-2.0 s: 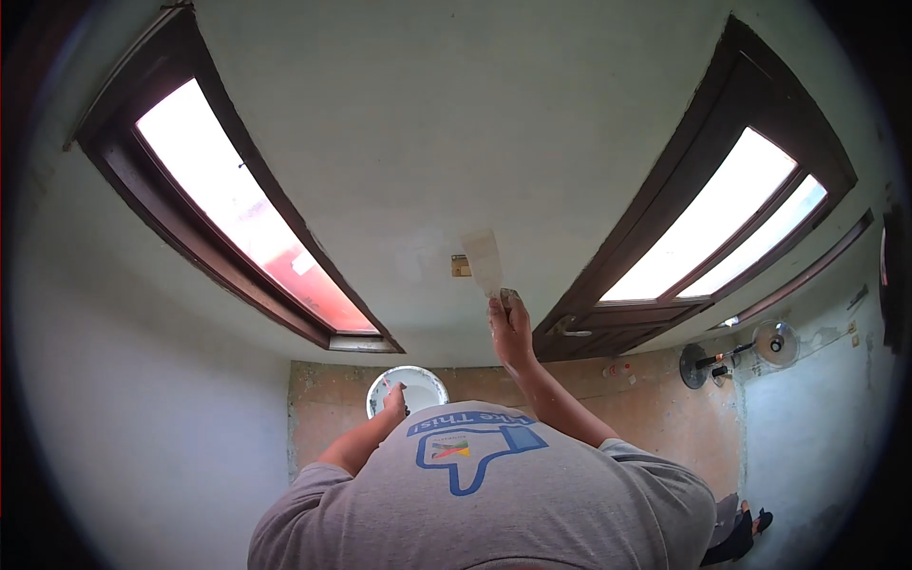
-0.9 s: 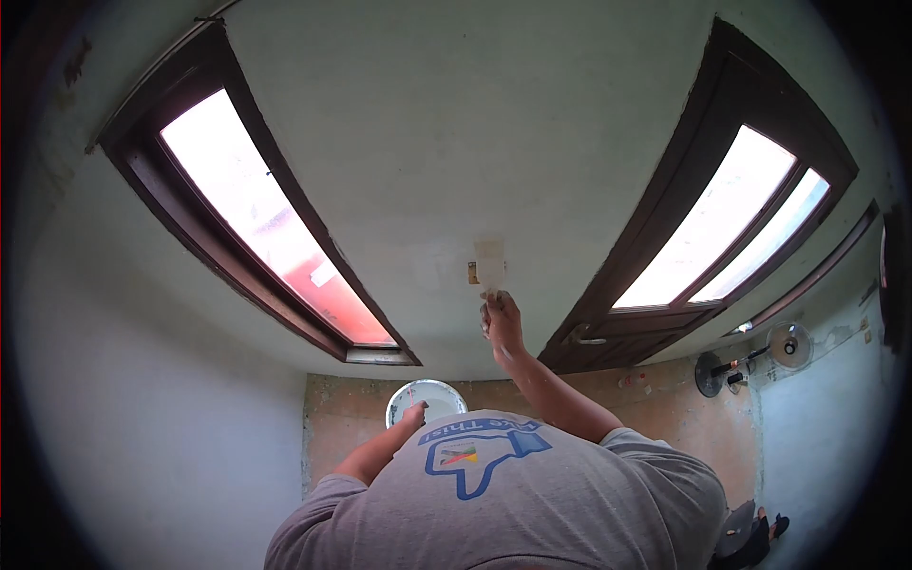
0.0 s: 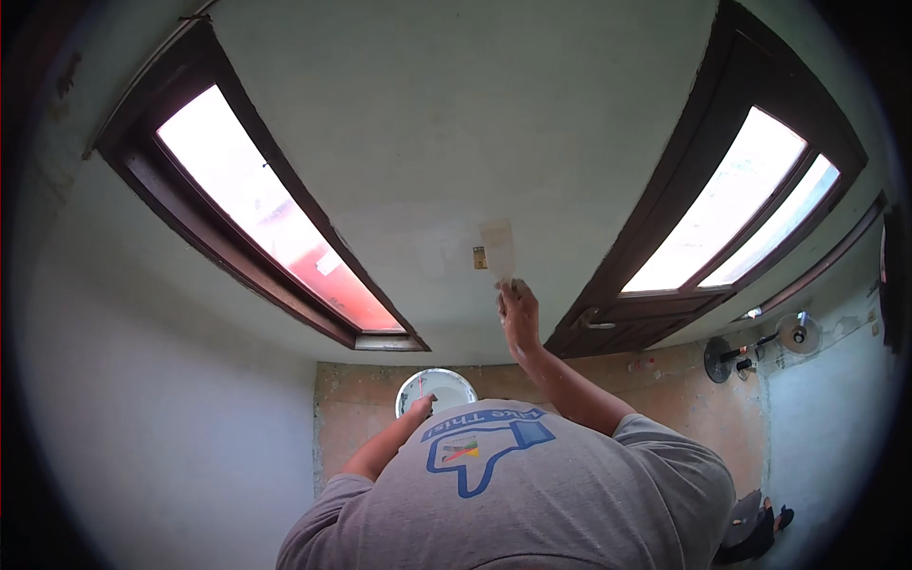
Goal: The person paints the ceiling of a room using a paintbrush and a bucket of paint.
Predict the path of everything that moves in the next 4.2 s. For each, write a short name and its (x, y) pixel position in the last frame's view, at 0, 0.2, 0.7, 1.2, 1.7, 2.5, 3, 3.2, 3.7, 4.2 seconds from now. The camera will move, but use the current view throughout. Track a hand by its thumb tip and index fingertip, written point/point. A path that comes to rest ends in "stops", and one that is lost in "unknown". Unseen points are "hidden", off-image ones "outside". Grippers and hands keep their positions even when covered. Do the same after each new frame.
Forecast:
paintbrush: (502, 264) (517, 244) (551, 280) (553, 263) (533, 238) (528, 260) (520, 236) (521, 258) (553, 255) (565, 246)
left hand: (436, 393)/(433, 401) (439, 395)/(436, 403) (447, 402)/(443, 407) (451, 398)/(448, 404) (438, 399)/(435, 406) (436, 401)/(432, 406) (439, 402)/(437, 408) (434, 403)/(431, 409) (411, 430)/(409, 434) (421, 421)/(420, 425)
right hand: (506, 283)/(499, 286) (520, 266)/(513, 267) (558, 305)/(551, 305) (560, 300)/(567, 282) (531, 281)/(539, 262) (526, 288)/(533, 275) (520, 272)/(526, 260) (521, 287)/(525, 270) (546, 287)/(553, 277) (568, 265)/(563, 273)

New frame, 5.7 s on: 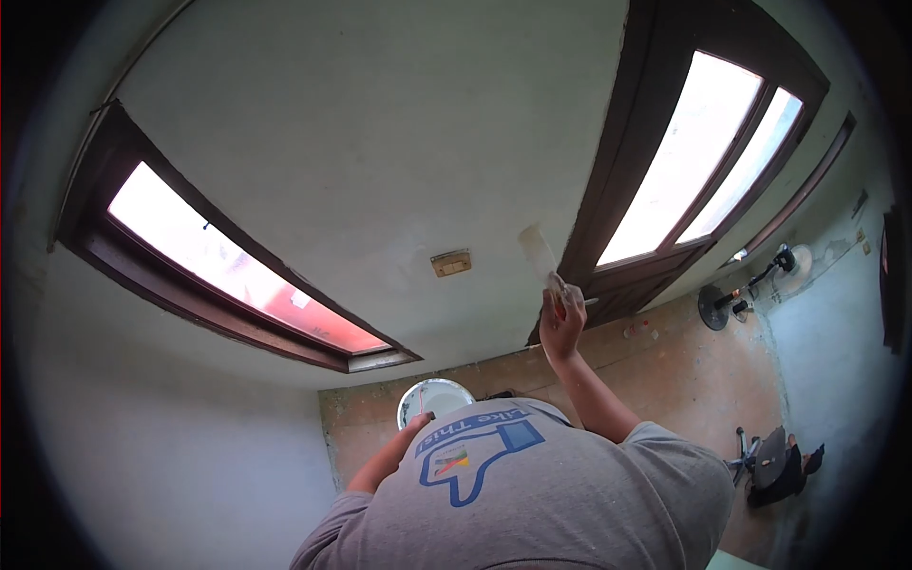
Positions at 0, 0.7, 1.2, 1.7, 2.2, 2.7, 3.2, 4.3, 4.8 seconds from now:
paintbrush: (544, 262) (538, 276) (537, 230) (534, 233) (534, 233) (527, 284) (529, 258) (535, 223) (528, 275)
left hand: (441, 404)/(452, 415) (427, 417)/(438, 430) unknown
right hand: (551, 291)/(555, 280) (548, 299)/(551, 283) (543, 262)/(547, 249) (545, 269)/(551, 256) (548, 265)/(553, 245) (540, 297)/(539, 285) (546, 281)/(548, 263) (544, 268)/(546, 244) (545, 300)/(539, 279)

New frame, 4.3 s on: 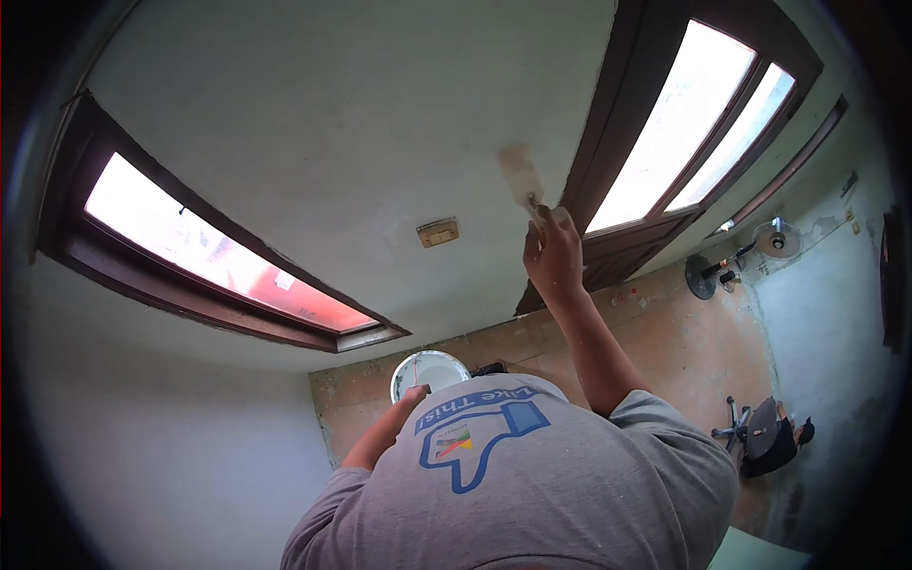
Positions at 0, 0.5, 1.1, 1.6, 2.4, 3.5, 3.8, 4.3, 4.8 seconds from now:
paintbrush: (526, 187) (520, 241) (499, 218) (493, 216) (525, 194) (572, 265) (536, 297) (468, 329) (411, 357)
white paint bucket: (430, 380) (427, 382) (427, 383) (424, 383) (435, 379) (427, 377) (420, 383) (402, 379) (372, 383)
left hand: (419, 402)/(426, 409) (423, 392)/(430, 398) (425, 392)/(432, 397) (423, 388)/(427, 393) (426, 397)/(440, 403) (431, 396)/(428, 400) (426, 388)/(423, 392) (404, 368)/(401, 373) (342, 357)/(368, 365)
right hand: (536, 233)/(539, 208) (538, 267)/(531, 245) (519, 252)/(514, 228) (505, 254)/(501, 228) (541, 229)/(542, 212) (585, 282)/(585, 260) (540, 309)/(554, 278) (485, 337)/(482, 311) (427, 355)/(419, 346)

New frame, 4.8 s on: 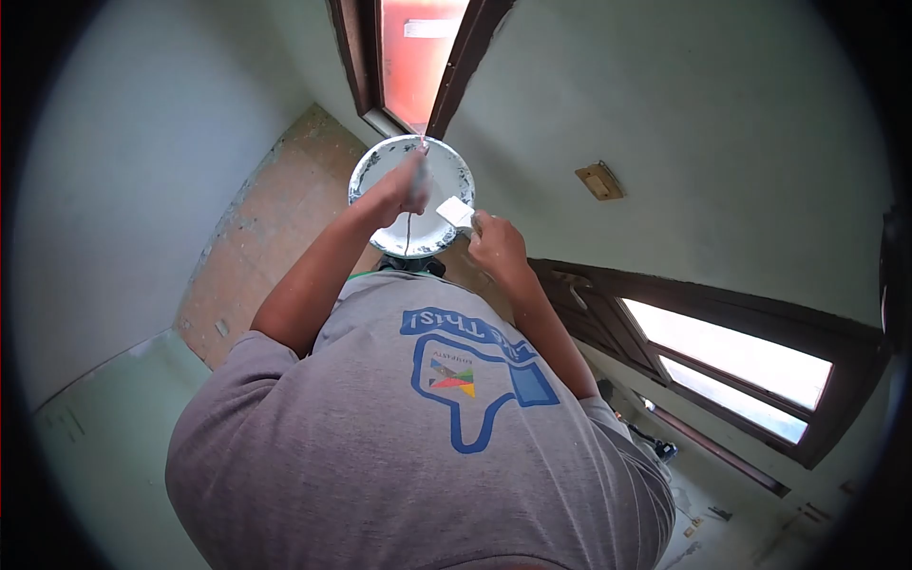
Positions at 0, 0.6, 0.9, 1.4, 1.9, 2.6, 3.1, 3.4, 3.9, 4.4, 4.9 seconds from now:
paintbrush: (463, 218) (429, 229) (465, 233) (537, 242) (694, 308) (731, 323) (646, 297) (538, 254) (476, 229) (422, 219) (428, 219)
white paint bucket: (412, 197) (398, 199) (406, 194) (427, 208) (438, 225) (442, 230) (437, 226) (417, 222) (395, 208) (391, 204) (398, 194)
left hand: (422, 148)/(428, 179) (423, 142)/(428, 176) (421, 144)/(432, 181) (433, 168)/(434, 190) (431, 183)/(435, 207) (442, 215)/(429, 217) (439, 221)/(430, 223) (431, 220)/(421, 225) (415, 205)/(407, 205) (401, 197)/(399, 207) (401, 177)/(403, 196)
right hand: (478, 234)/(479, 219) (442, 231)/(442, 226) (443, 233)/(444, 227) (555, 265)/(548, 261) (675, 332)/(684, 324) (708, 345)/(718, 339) (641, 327)/(658, 309) (554, 273)/(555, 256) (499, 238)/(495, 228) (442, 230)/(436, 222) (442, 222)/(441, 218)

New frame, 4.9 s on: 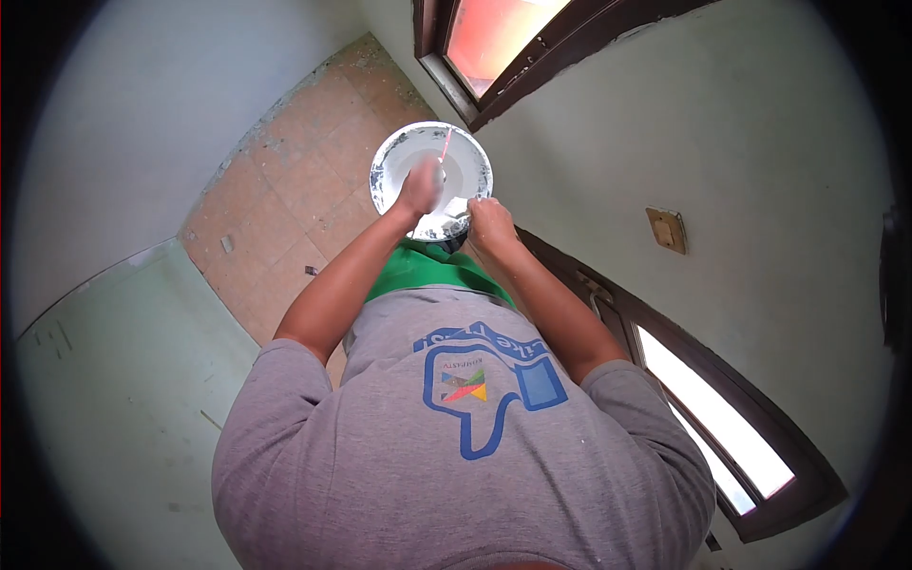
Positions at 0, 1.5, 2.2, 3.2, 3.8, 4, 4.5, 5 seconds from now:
paintbrush: (460, 209) (482, 211) (594, 285) (742, 475) (733, 467) stops
white paint bucket: (430, 181) (441, 185) (460, 206) (446, 203) (442, 191) (446, 183) (454, 172) (453, 208)
left hand: (439, 160)/(435, 184) (466, 135)/(464, 177) (463, 150)/(460, 181) (466, 157)/(454, 175) (454, 161)/(443, 165) (448, 155)/(436, 159) (455, 150)/(435, 155) (469, 158)/(461, 171)
right hand: (476, 218)/(475, 212) (491, 219)/(500, 224) (582, 317)/(576, 310) (708, 485)/(722, 486) (699, 478)/(713, 477) stops

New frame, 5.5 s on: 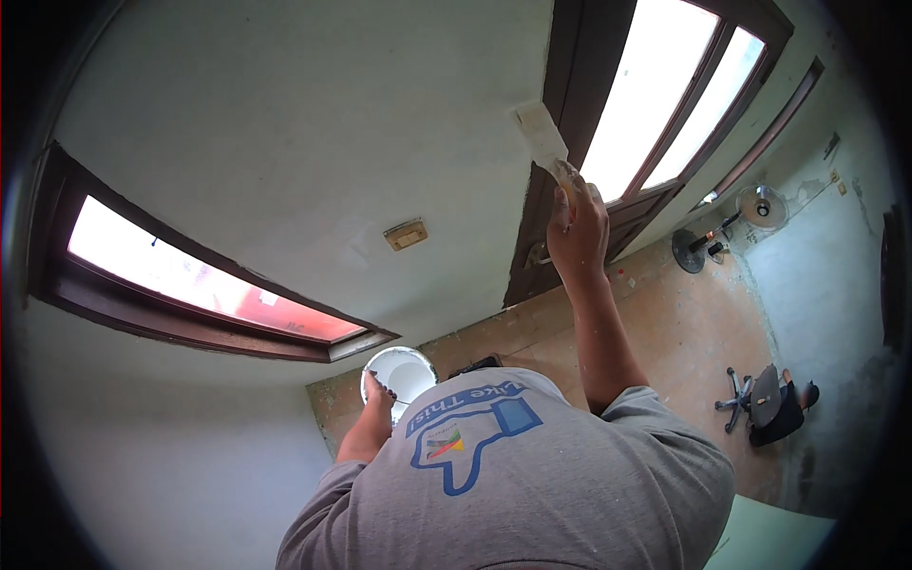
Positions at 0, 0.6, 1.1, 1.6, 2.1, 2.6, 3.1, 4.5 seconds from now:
paintbrush: (549, 150) (554, 142) (535, 189) (555, 125) (538, 196) (517, 190) (496, 201) (514, 182)
right hand: (565, 191)/(567, 170) (567, 191)/(570, 165) (550, 225)/(549, 206) (566, 176)/(568, 153) (552, 232)/(551, 215) (529, 231)/(529, 208) (515, 232)/(514, 229) (525, 222)/(532, 199)

